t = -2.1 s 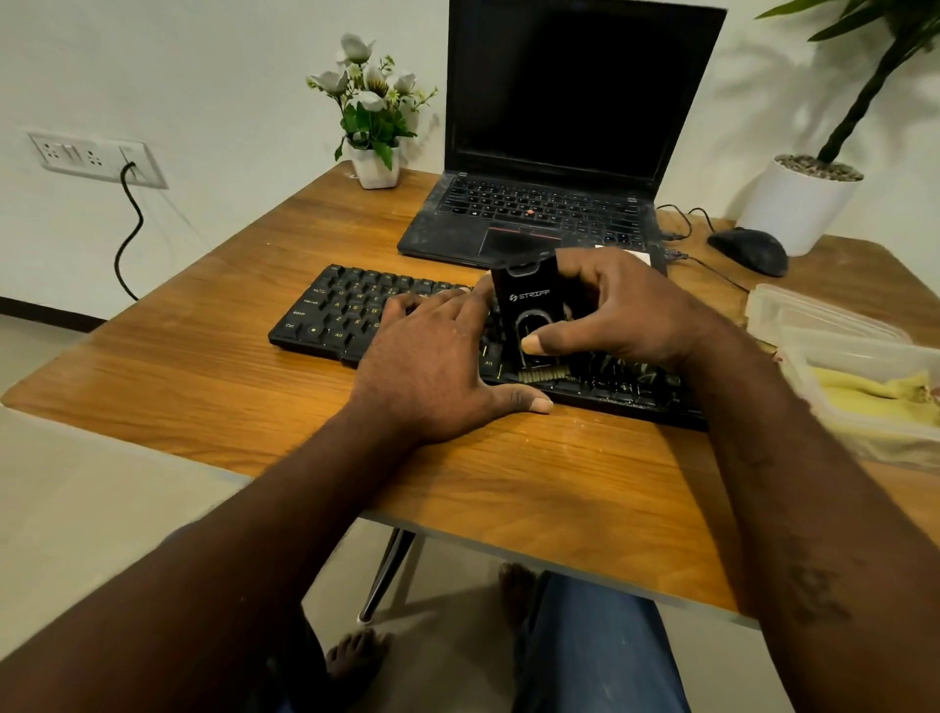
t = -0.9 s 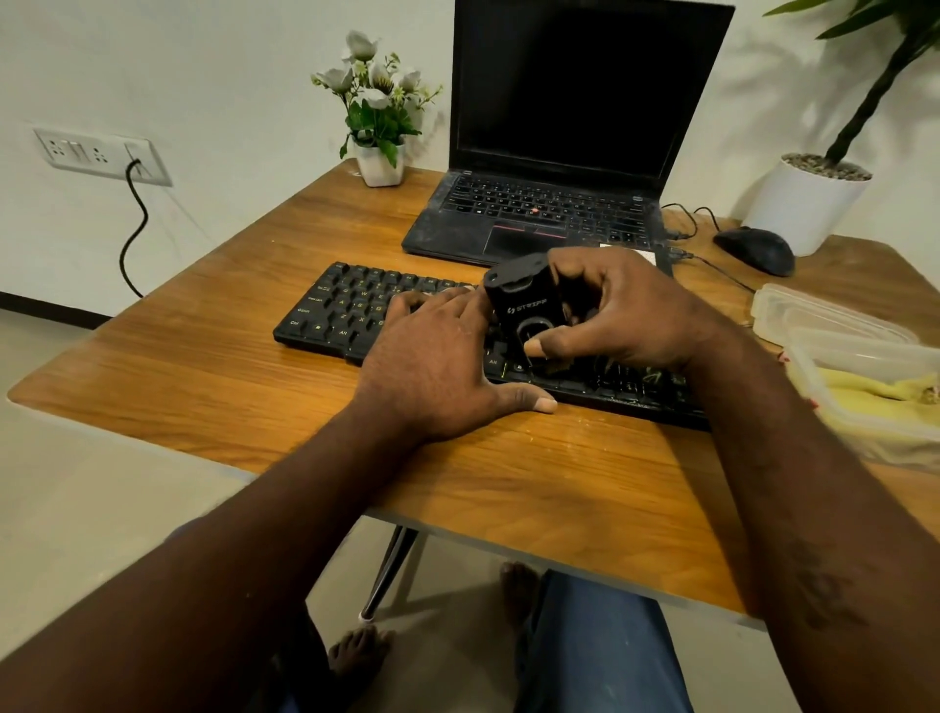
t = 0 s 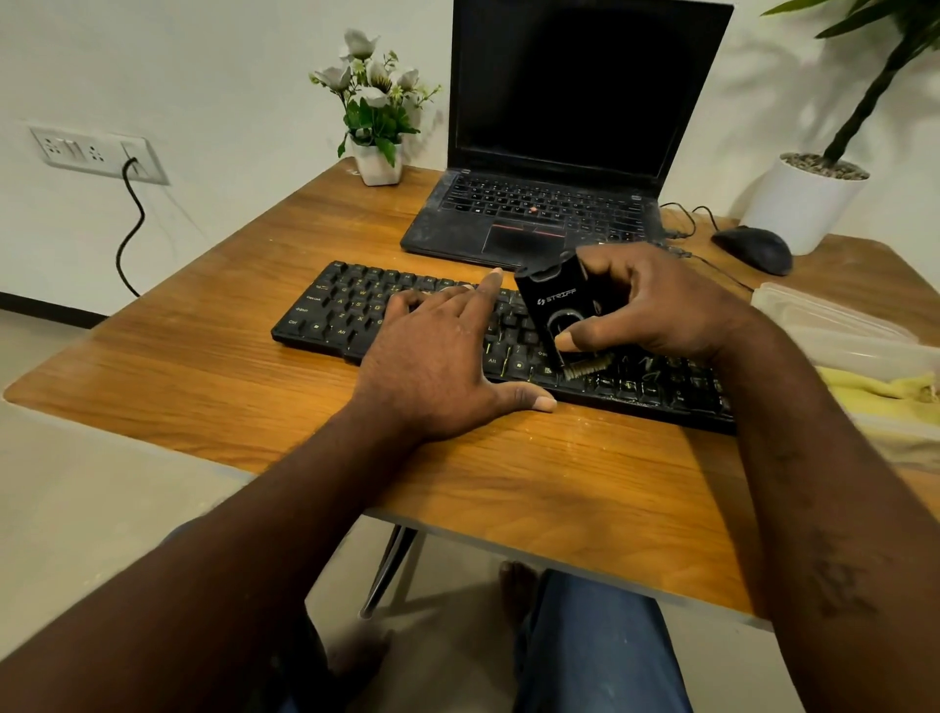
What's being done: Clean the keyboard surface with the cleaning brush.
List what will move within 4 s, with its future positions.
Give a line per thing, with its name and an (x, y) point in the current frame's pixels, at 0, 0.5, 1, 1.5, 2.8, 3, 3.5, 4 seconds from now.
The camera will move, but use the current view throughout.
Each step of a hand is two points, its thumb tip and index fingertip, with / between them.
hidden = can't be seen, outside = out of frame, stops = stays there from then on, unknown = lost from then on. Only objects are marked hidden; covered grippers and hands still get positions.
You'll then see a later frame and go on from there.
black cleaning brush: (562, 312) (555, 310) (558, 309) (569, 314) (620, 258) (607, 257) (596, 261) (597, 253)
left hand: (557, 390)/(497, 260) (559, 390)/(501, 267) (557, 390)/(500, 265) (557, 390)/(498, 261) (600, 403)/(561, 304) (600, 401)/(557, 312) stops
right hand: (567, 339)/(552, 295) (559, 340)/(541, 288) (565, 340)/(544, 288) (573, 346)/(553, 295) (604, 275)/(625, 231) (592, 276)/(614, 231) (578, 283)/(604, 225) (579, 271)/(606, 224)

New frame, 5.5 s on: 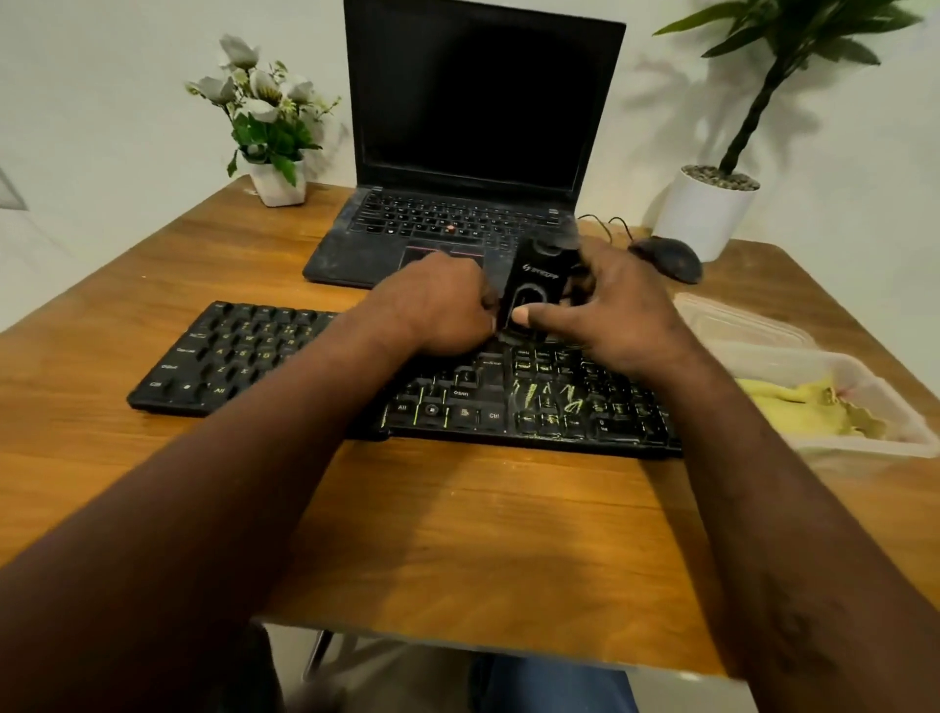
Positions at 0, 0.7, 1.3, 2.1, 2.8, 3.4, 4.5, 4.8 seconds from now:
black cleaning brush: (536, 287) (599, 285) (606, 287) (617, 281) (549, 282) (518, 315) (555, 335) (524, 343)
left hand: (491, 314)/(489, 328) (504, 319)/(496, 330) (501, 317)/(495, 327) (501, 317)/(495, 325) (499, 315)/(493, 331) (476, 311)/(485, 322) (519, 432)/(495, 358) (525, 440)/(496, 353)
right hand: (526, 314)/(547, 251) (573, 316)/(594, 258) (580, 318)/(607, 262) (588, 302)/(624, 253) (528, 309)/(559, 265) (511, 346)/(511, 291) (544, 367)/(547, 305) (522, 374)/(530, 321)

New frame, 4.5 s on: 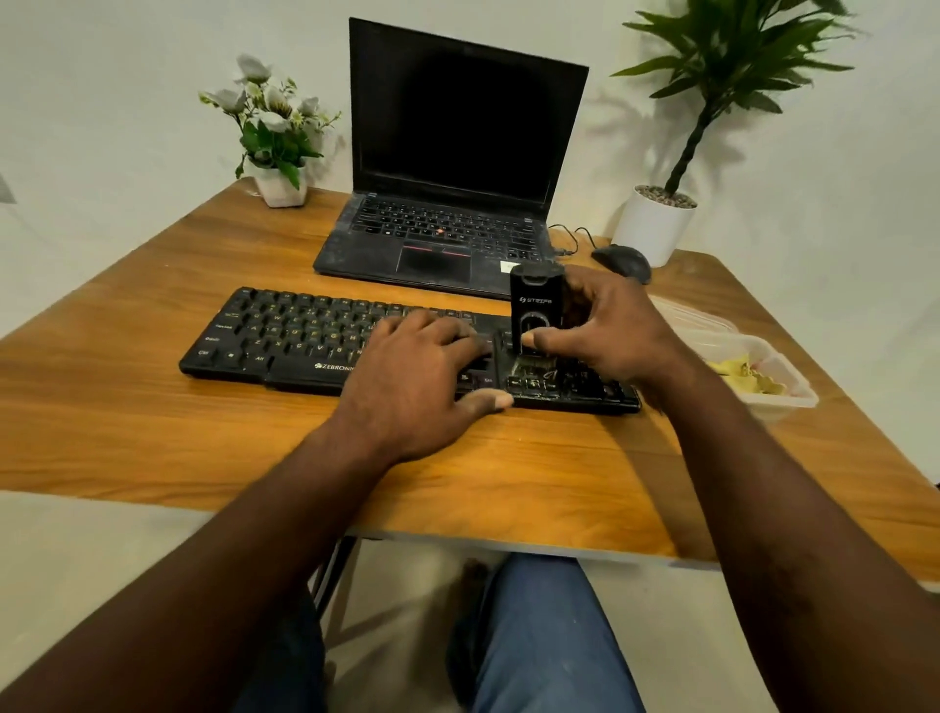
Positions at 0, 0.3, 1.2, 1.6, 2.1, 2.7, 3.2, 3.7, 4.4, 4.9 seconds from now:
black cleaning brush: (536, 315) (513, 321) (528, 346) (541, 359) (539, 364) (542, 362) (568, 322) (541, 320) (563, 330) (573, 316)
left hand: (510, 389)/(487, 336) (514, 396)/(488, 331) (512, 398)/(489, 332) (512, 398)/(502, 339) (512, 399)/(501, 348) (513, 400)/(497, 350) (516, 400)/(507, 345) (515, 400)/(494, 341) (517, 399)/(508, 347) (520, 397)/(506, 353)
right hand: (529, 339)/(530, 291) (511, 345)/(517, 304) (512, 368)/(527, 310) (529, 388)/(542, 336) (524, 394)/(539, 338) (528, 394)/(539, 345) (549, 347)/(566, 286) (528, 349)/(534, 292) (549, 359)/(559, 308) (548, 342)/(570, 293)

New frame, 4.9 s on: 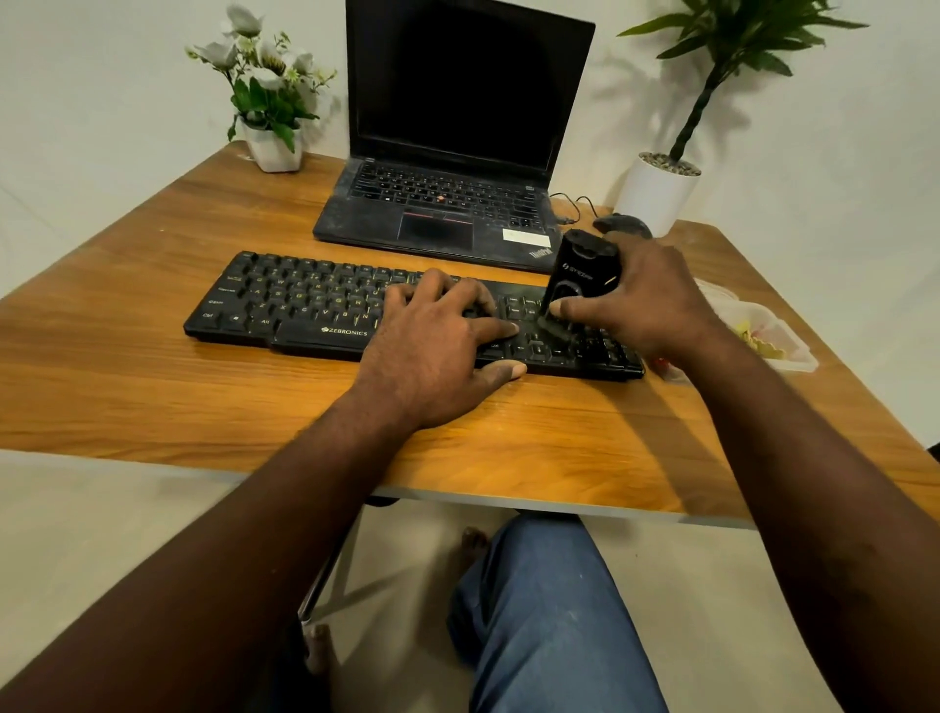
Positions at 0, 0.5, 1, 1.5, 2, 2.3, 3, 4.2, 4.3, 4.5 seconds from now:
black cleaning brush: (579, 281) (579, 280) (558, 305) (556, 309) (589, 297) (591, 294) (559, 292) (561, 291) (573, 281) (546, 314)
right hand: (554, 307)/(576, 258) (551, 313)/(566, 253) (549, 340)/(555, 296) (541, 343)/(552, 295) (568, 336)/(580, 288) (578, 329)/(581, 272) (541, 314)/(555, 270) (545, 320)/(555, 258) (551, 310)/(568, 246) (540, 346)/(533, 287)

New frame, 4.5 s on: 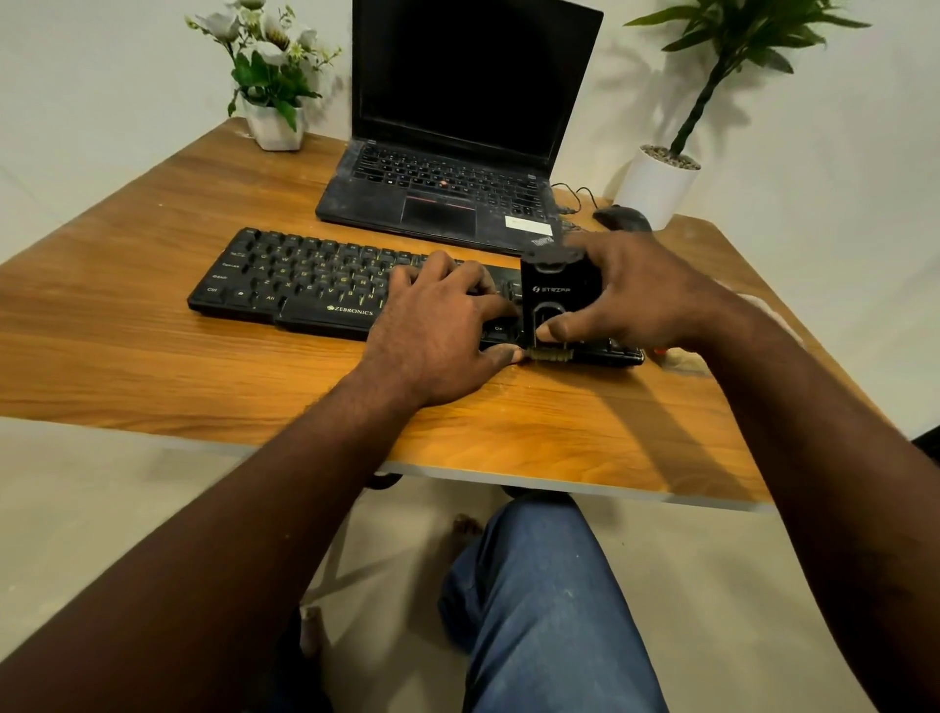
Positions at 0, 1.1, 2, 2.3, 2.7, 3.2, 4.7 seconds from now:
black cleaning brush: (552, 298) (597, 237) (544, 253) (543, 252) (568, 237) (562, 260) (549, 270)
right hand: (545, 329)/(540, 271) (578, 266)/(600, 210) (533, 278)/(546, 228) (534, 280)/(544, 235) (547, 265)/(569, 216) (551, 289)/(556, 241) (535, 294)/(555, 254)

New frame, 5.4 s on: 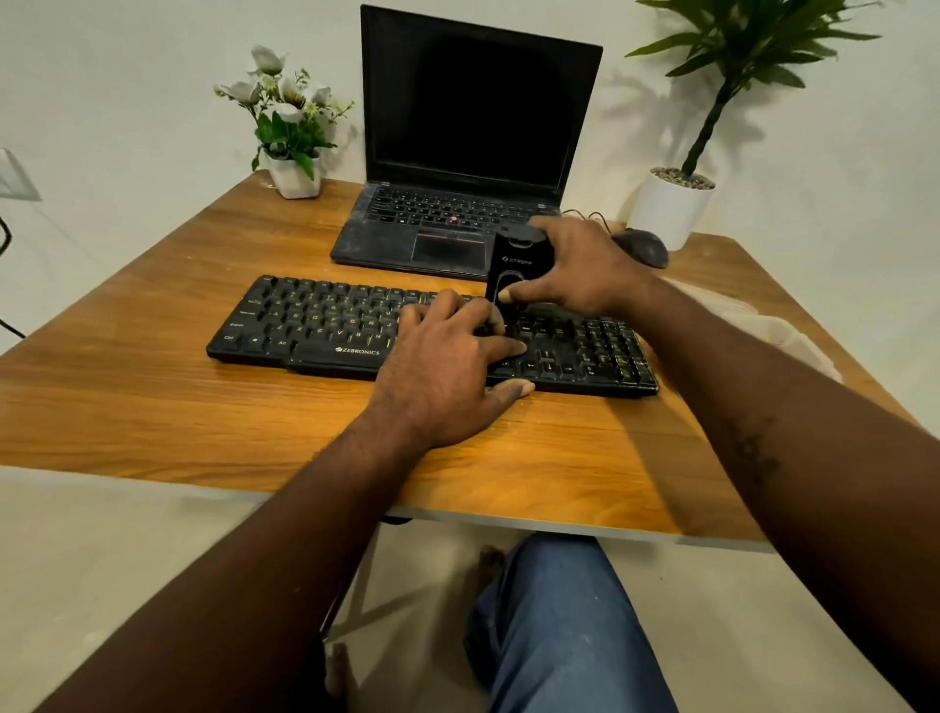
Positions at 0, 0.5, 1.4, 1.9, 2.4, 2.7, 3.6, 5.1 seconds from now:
black cleaning brush: (515, 269) (546, 264) (516, 281) (581, 283) (585, 321) (593, 327) (606, 356) (564, 307)
left hand: (534, 378)/(519, 337) (534, 378)/(519, 336) (530, 386)/(515, 343) (539, 379)/(519, 341) (537, 380)/(517, 344) (538, 380)/(515, 345) (536, 383)/(515, 343) (564, 402)/(533, 359)
right hand: (506, 297)/(512, 251) (538, 293)/(540, 245) (519, 312)/(513, 264) (574, 312)/(575, 268) (584, 350)/(576, 302) (586, 356)/(578, 308) (592, 382)/(605, 335) (552, 337)/(562, 285)

